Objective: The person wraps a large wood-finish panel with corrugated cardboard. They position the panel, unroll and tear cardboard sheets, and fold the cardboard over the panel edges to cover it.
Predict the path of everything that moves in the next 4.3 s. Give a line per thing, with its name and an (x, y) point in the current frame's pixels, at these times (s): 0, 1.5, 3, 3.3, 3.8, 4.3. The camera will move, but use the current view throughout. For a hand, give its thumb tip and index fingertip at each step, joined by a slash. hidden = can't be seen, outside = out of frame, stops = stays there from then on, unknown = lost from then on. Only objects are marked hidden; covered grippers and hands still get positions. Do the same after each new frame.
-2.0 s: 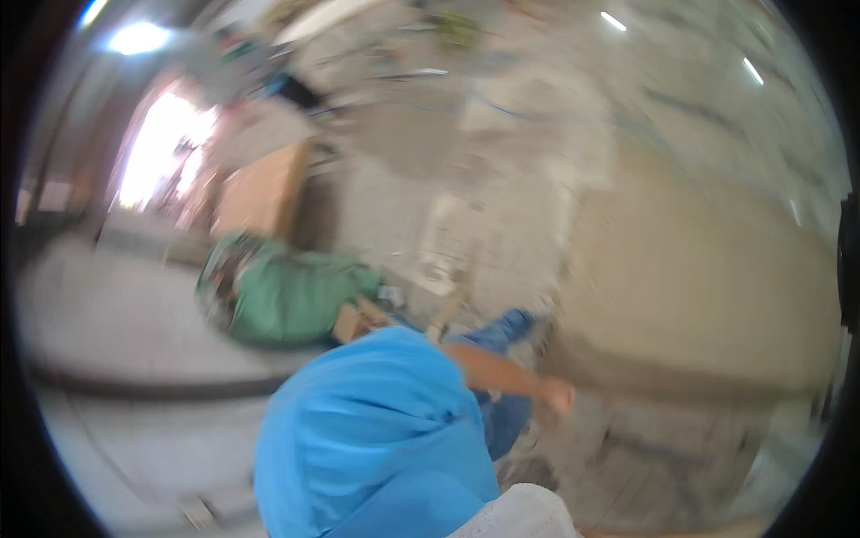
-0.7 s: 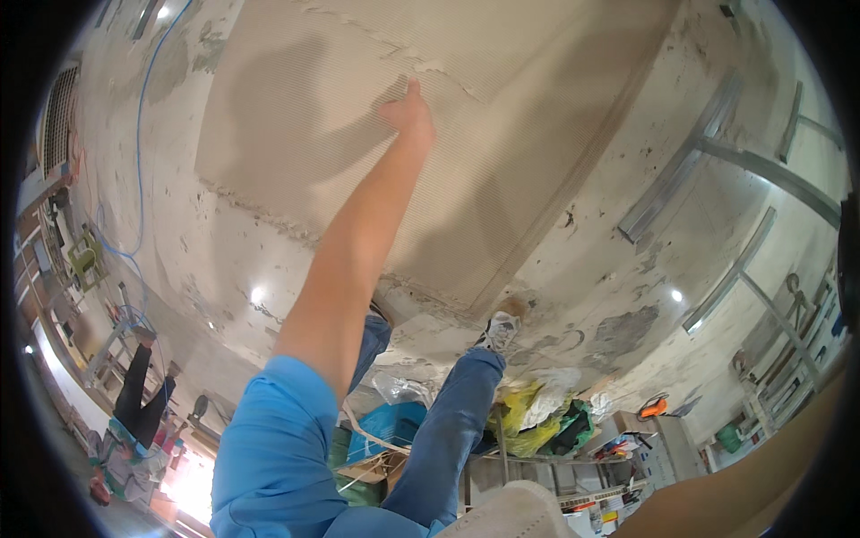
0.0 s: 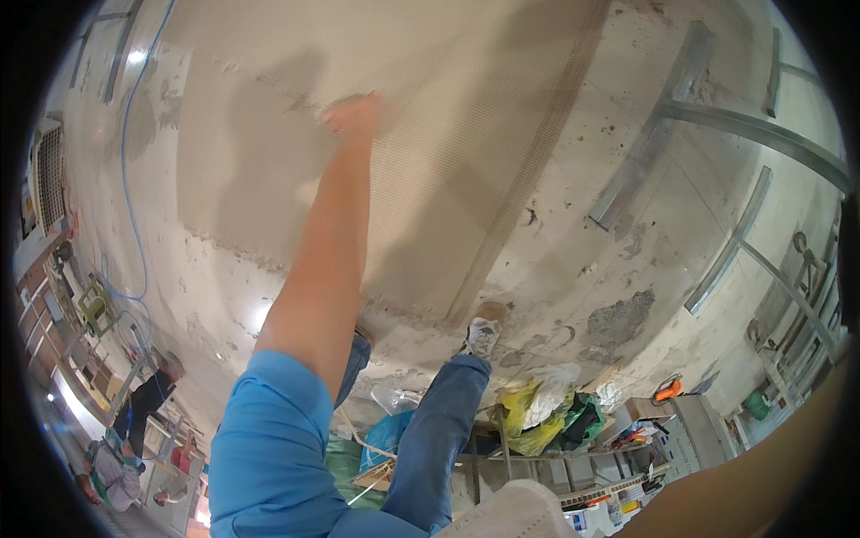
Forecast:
corrugated cardboard sheet: (356, 40) hidden hidden hidden hidden (781, 466)
corrugated cardboard sheet: hidden hidden hidden outside (751, 519) hidden

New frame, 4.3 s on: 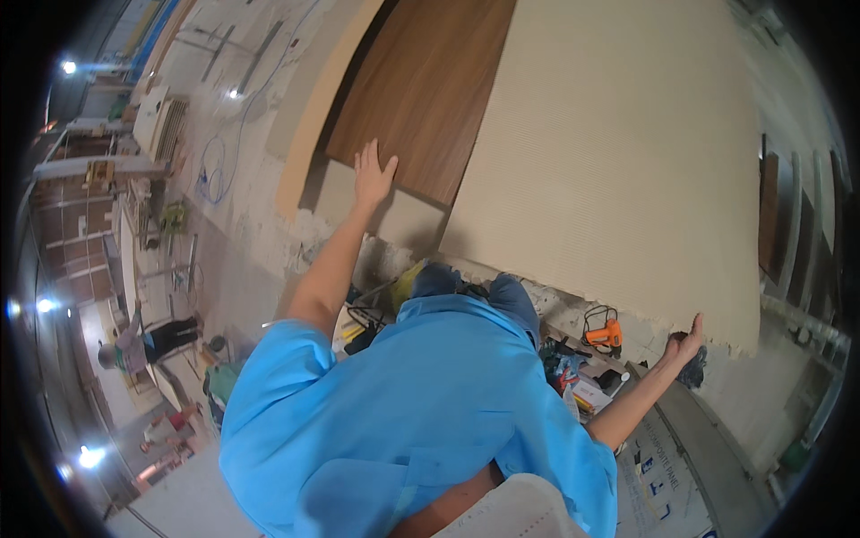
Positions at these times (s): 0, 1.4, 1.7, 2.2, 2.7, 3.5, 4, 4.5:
large wood-finish panel: (423, 87) (423, 87) (423, 87) (423, 87) (423, 87) (502, 41) (549, 35) (556, 23)
corrugated cardboard sheet: (618, 155) (677, 209) (703, 224) (707, 235) (706, 211) (716, 206) (698, 225) (700, 215)
corrugated cardboard sheet: (320, 114) (351, 70) (342, 94) (334, 104) (314, 63) (357, 147) (388, 157) (383, 153)
left hand: (390, 158)/(371, 140) (311, 143)/(316, 142) (303, 161)/(310, 162) (292, 187)/(297, 189) (275, 209)/(298, 195) (391, 156)/(405, 153) (440, 176)/(461, 179) (438, 173)/(459, 173)
right hand: (699, 314)/(694, 309) (738, 404)/(732, 402) (762, 400)/(755, 396) (756, 417)/(753, 417) (745, 422)/(741, 421) (741, 402)/(736, 399) (714, 405)/(709, 403) (724, 407)/(720, 403)

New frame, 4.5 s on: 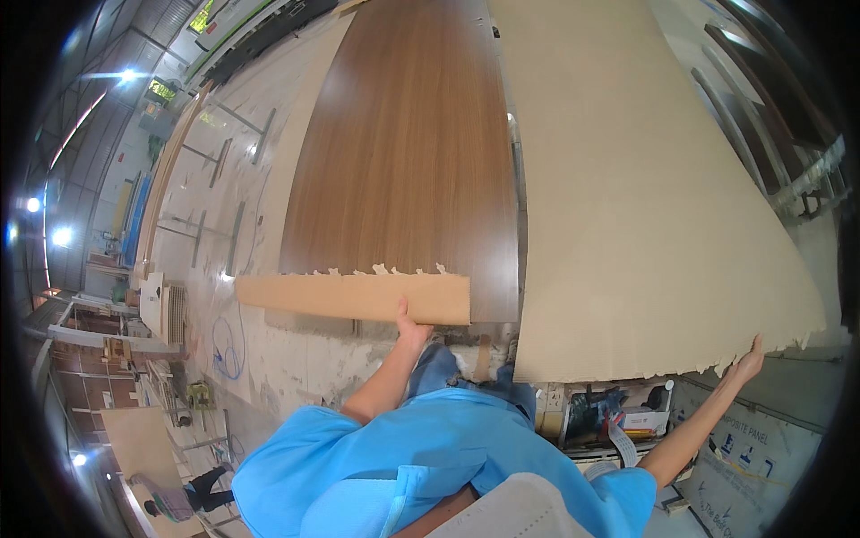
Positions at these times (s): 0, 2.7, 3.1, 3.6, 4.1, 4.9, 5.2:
large wood-finish panel: (410, 141) (430, 192) (431, 180) (405, 171) (413, 172) (425, 167) (420, 161)
corrugated cardboard sheet: (632, 202) (629, 263) (619, 243) (621, 210) (619, 218) (606, 219) (590, 225)
left hand: (398, 296)/(416, 289) (375, 298)/(402, 300) (376, 295)/(402, 298) (384, 298)/(410, 297) (385, 295)/(412, 295) (376, 297)/(404, 297) (353, 294)/(383, 299)
right hand: (759, 333)/(755, 333) (771, 359)/(768, 352) (699, 351)/(697, 350) (683, 343)/(682, 340) (661, 355)/(662, 351) (651, 342)/(650, 340) (663, 348)/(663, 345)

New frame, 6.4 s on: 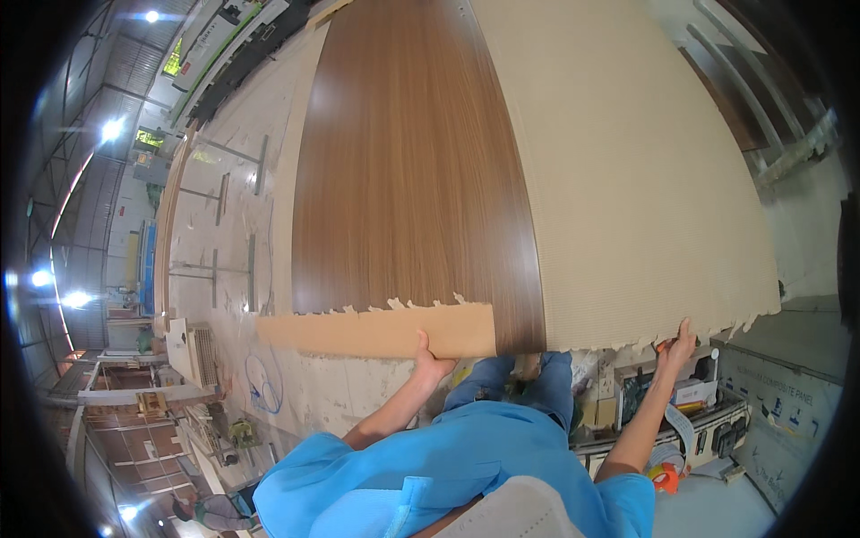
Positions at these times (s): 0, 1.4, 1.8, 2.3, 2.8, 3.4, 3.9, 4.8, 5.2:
large wood-finish panel: (410, 155) (420, 174) (425, 190) (425, 177) (430, 199) (424, 197) (425, 181) (432, 215) (421, 198)
corrugated cardboard sheet: (632, 182) (640, 219) (638, 247) (641, 242) (645, 278) (648, 280) (648, 238) (665, 266) (682, 219)
corrugated cardboard sheet: (379, 332) (390, 329) (393, 331) (392, 331) (405, 329) (407, 328) (392, 327) (399, 328) (387, 328)
left hand: (416, 330)/(441, 325) (415, 325)/(446, 320) (412, 325)/(442, 322) (415, 323)/(444, 318) (418, 323)/(445, 320) (416, 322)/(444, 321) (419, 324)/(445, 319) (425, 321)/(450, 318) (432, 316)/(460, 307)
right hand: (686, 317)/(687, 311) (636, 352)/(647, 342) (628, 364)/(642, 353) (633, 389)/(645, 382) (645, 382)/(658, 372) (668, 370)/(679, 362) (663, 381)/(673, 372) (674, 384)/(690, 372) (658, 394)/(670, 385)

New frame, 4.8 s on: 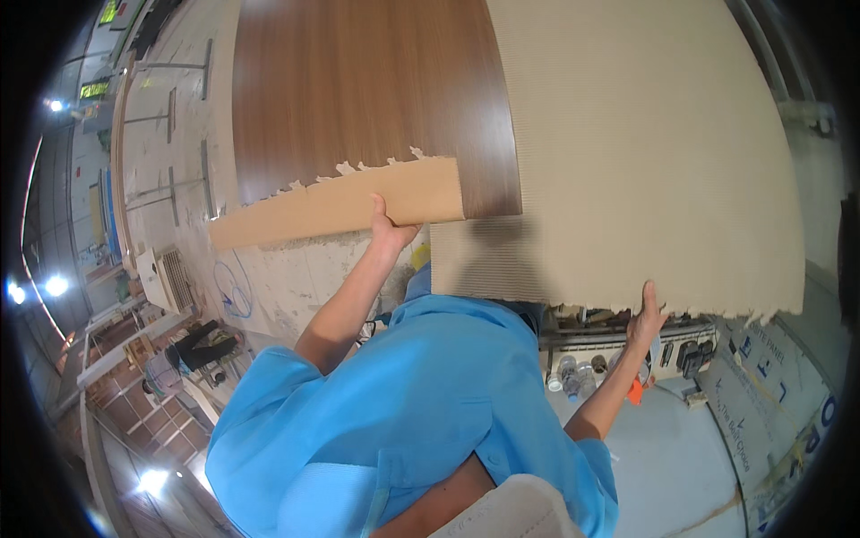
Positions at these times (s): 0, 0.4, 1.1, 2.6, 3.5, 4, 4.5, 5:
large wood-finish panel: (376, 81) (366, 58) (293, 99) stops
corrugated cardboard sheet: (645, 155) (672, 104) outside (242, 87) (239, 62) outside (201, 43) (132, 168)
corrugated cardboard sheet: (343, 204) (331, 206) (330, 184) (248, 155) (270, 149) (264, 130) (195, 169) (186, 202)
left hand: (371, 195)/(400, 189) (379, 188)/(410, 178) (423, 175)/(459, 201) (283, 195)/(297, 195) (258, 210)/(258, 211) (282, 184)/(293, 179) (248, 243)/(253, 236) (238, 241)/(240, 240)
right hand: (647, 286)/(664, 277) (630, 294)/(643, 287) (504, 286)/(515, 276) (289, 254)/(277, 234) (283, 386)/(297, 368) (339, 507)/(341, 514) (268, 405)/(290, 399) (195, 347)/(198, 332)

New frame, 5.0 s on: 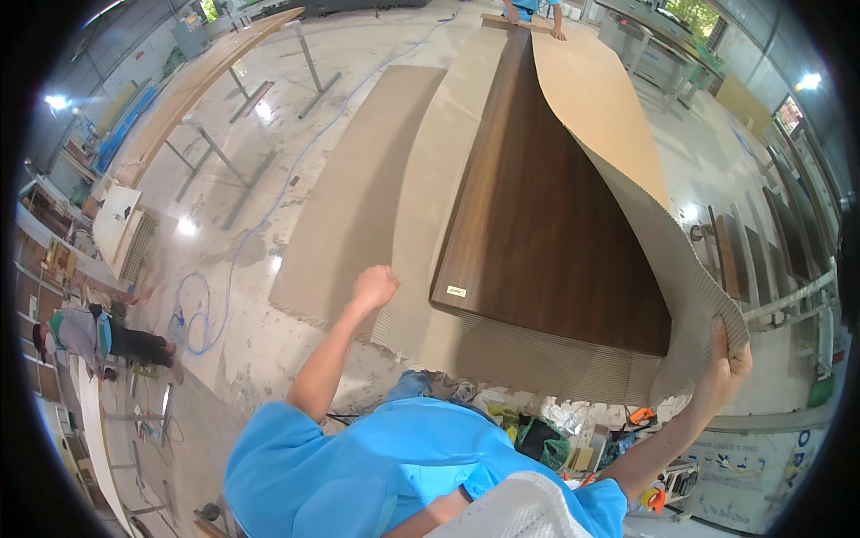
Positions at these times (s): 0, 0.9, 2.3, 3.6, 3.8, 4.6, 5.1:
corrugated cardboard sheet: (611, 148) (614, 142) (615, 138) (611, 140) (610, 135) (605, 135) (600, 126)
corrugated cardboard sheet: (430, 195) (436, 185) (447, 168) (428, 185) stops
left hand: (404, 284)/(397, 284) (413, 277)/(406, 274) (423, 276)/(411, 278) (398, 275)/(398, 275) (392, 277)/(388, 276) (407, 283)/(400, 278) (402, 282)/(397, 277)
right hand: (721, 321)/(721, 314) (714, 314)/(715, 306) (708, 312)/(708, 304) (704, 316)/(704, 310) (696, 318)/(696, 314) (690, 317)/(689, 311) (695, 323)/(696, 316)

